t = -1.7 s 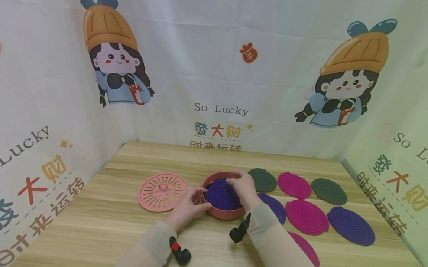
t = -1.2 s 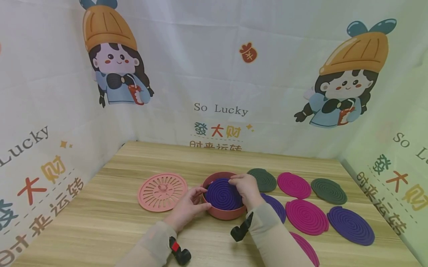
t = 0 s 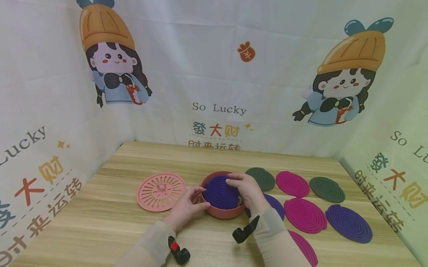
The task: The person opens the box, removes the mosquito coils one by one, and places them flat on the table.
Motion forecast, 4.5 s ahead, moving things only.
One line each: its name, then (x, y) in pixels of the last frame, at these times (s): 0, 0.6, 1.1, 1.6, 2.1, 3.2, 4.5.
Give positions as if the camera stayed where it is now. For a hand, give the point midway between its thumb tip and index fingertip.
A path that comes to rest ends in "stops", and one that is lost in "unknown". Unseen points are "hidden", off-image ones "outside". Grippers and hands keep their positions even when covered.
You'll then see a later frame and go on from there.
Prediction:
purple mosquito coil: (222, 192) (222, 192) (222, 192) (222, 192) (222, 191) (222, 186) (251, 185)
right hand: (221, 174) (222, 176) (221, 176) (222, 179) (221, 179) (227, 175) (254, 175)

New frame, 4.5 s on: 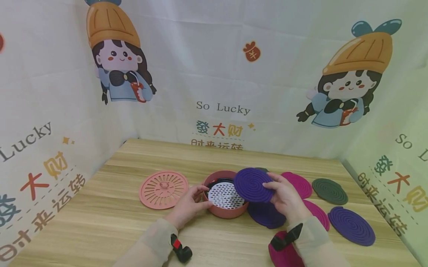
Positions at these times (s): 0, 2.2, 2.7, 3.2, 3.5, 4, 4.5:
purple mosquito coil: (254, 185) hidden hidden (345, 255) stops

